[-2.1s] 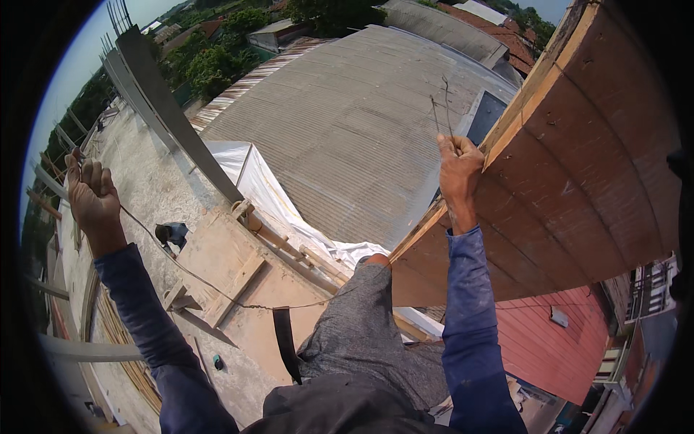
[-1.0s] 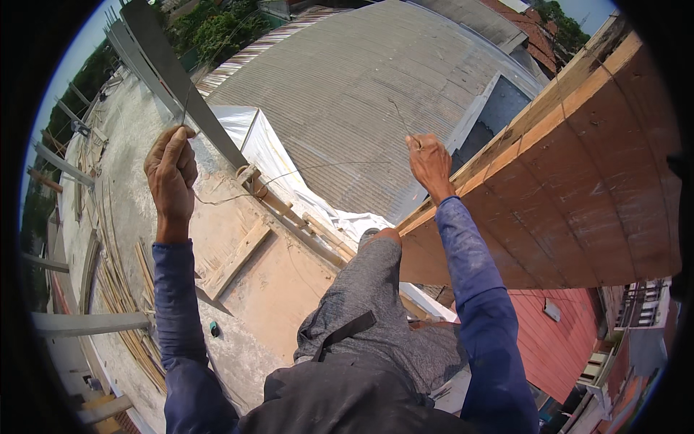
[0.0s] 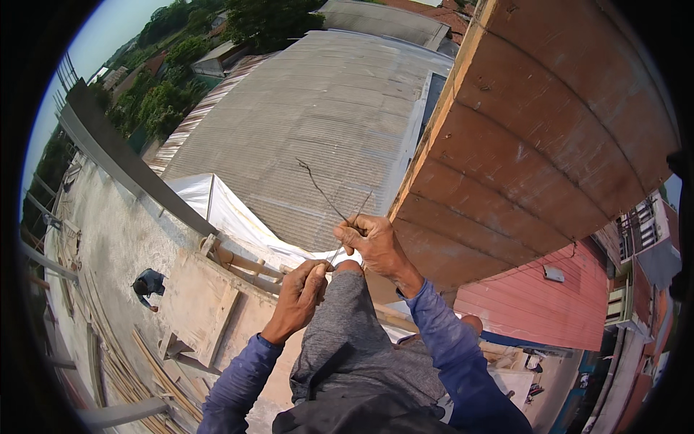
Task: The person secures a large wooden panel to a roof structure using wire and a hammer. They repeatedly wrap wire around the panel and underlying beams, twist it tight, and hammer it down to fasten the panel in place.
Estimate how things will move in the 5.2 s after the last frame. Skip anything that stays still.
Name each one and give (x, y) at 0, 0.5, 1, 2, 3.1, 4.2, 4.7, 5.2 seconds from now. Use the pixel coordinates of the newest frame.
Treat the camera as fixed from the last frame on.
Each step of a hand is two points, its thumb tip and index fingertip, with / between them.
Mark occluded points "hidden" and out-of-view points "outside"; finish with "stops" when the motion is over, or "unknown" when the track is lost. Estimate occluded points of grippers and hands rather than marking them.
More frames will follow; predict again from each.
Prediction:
thin metal tie wire: (343, 226) (349, 237) (364, 243) (374, 251) (379, 272) (390, 291) (392, 292) (390, 286)
left hand: (322, 269)/(331, 275) (339, 255)/(347, 253) (355, 250)/(362, 243) (371, 254)/(372, 265) (374, 269)/(375, 280) (384, 286)/(385, 292) (386, 291)/(390, 300) (389, 289)/(393, 293)
right hand: (335, 229)/(338, 232) (375, 248)/(373, 244) (384, 263)/(387, 261) (376, 260)/(377, 249) (386, 281)/(383, 283) (390, 296)/(398, 294) (397, 296)/(402, 296) (399, 296)/(401, 288)

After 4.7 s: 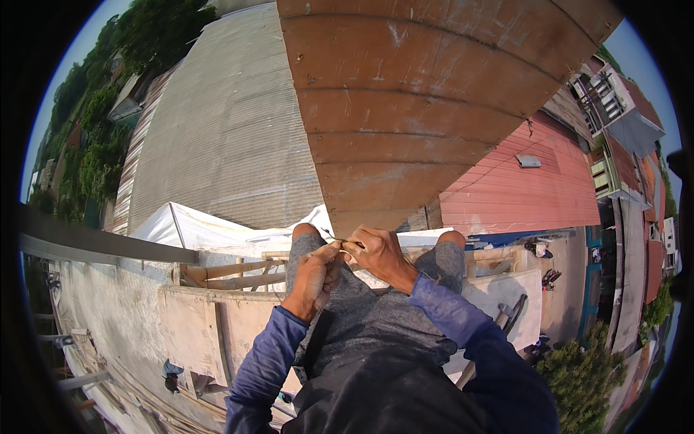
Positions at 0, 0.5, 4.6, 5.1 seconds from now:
thin metal tie wire: (342, 242) (334, 238) (399, 255) (394, 237)
left hand: (334, 244)/(343, 252) (335, 242)/(342, 243) (392, 258)/(393, 269) (388, 259)/(378, 249)

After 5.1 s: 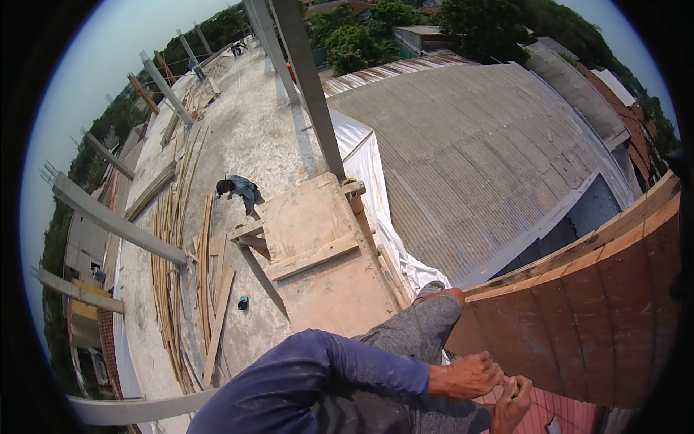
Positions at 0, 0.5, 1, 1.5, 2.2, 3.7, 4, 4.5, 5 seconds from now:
thin metal tie wire: (506, 381) (505, 378) (506, 380) (501, 380) (497, 360) (496, 366) (491, 373) (493, 367) (486, 366)
left hand: (487, 386)/(491, 374) (484, 383)/(491, 369) (498, 379)/(491, 389) (489, 386)/(485, 391) (483, 369)/(481, 368) (496, 366)/(487, 367) (484, 375)/(478, 375) (482, 366)/(477, 363) (475, 371)/(476, 363)

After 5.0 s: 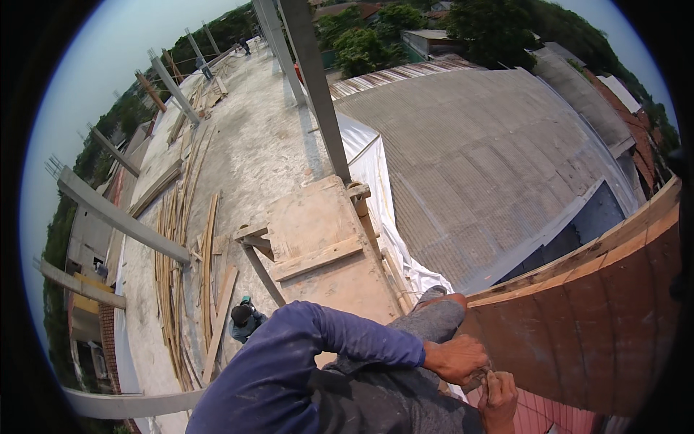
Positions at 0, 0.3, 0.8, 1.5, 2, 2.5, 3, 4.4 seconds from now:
thin metal tie wire: (487, 371) (480, 377) (490, 376) (491, 364) (493, 355) (485, 355) (486, 362) (516, 348)
left hand: (476, 376)/(476, 369) (477, 379)/(471, 377) (480, 378)/(471, 377) (478, 372)/(479, 365) (492, 354)/(478, 353) (480, 356)/(478, 353) (481, 363)/(482, 359) (474, 289)/(463, 283)
right hand: (483, 379)/(490, 374) (478, 390)/(479, 390) (488, 378)/(494, 378) (487, 378)/(495, 368) (491, 372)/(503, 361) (487, 361)/(493, 357) (479, 369)/(489, 363) (548, 399)/(545, 397)

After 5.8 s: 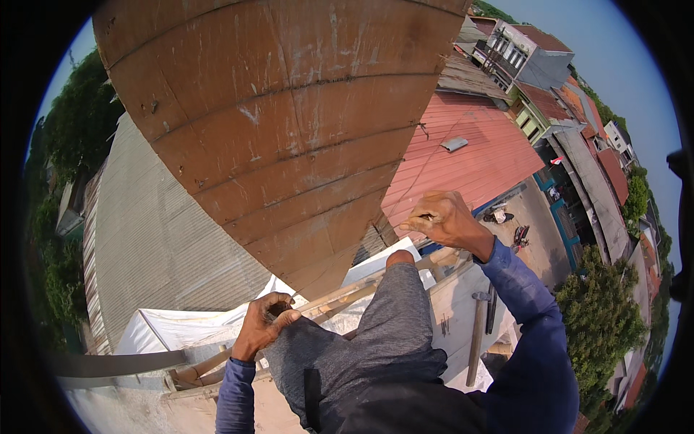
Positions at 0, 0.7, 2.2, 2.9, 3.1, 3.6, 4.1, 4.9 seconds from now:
thin metal tie wire: (352, 266) (362, 243) (341, 238) (382, 234) (386, 235) (437, 207) (457, 183) (456, 197)
left hand: (295, 311)/(289, 310) (276, 324)/(273, 331) (224, 324)/(225, 324) (241, 325)/(243, 322) (240, 310)/(243, 307) (243, 306)/(248, 305) (250, 289)/(253, 282) (201, 282)/(210, 290)
right hand: (405, 229)/(415, 219) (453, 194)/(458, 195) (421, 232)/(408, 203) (418, 235)/(418, 227) (437, 228)/(435, 222) (472, 198)/(472, 197) (519, 179)/(512, 180) (545, 192)/(541, 194)

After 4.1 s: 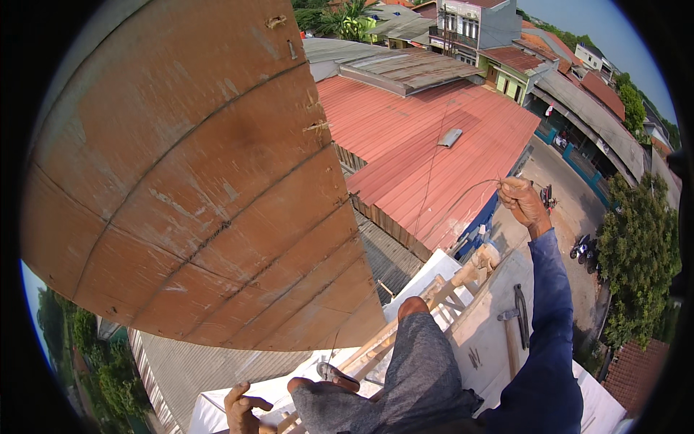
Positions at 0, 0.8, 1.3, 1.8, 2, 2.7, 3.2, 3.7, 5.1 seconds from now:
thin metal tie wire: (423, 237) (439, 236) (390, 118) (366, 141) (357, 150) (330, 177) (348, 181) (303, 187) (329, 219)
left hand: (258, 392)/(261, 384) (229, 382)/(239, 387) (207, 339)/(206, 335) (203, 320)/(200, 315) (204, 320)/(201, 315) (194, 312)/(193, 308) (184, 318)/(184, 314) (180, 333)/(181, 330) (302, 392)/(302, 389)
right hand: (504, 185)/(497, 188) (544, 170)/(541, 173) (415, 140)/(414, 147) (313, 150)/(319, 158) (309, 167)/(315, 173) (367, 190)/(368, 190) (396, 203)/(397, 207) (331, 193)/(335, 197) (348, 237)/(348, 236)

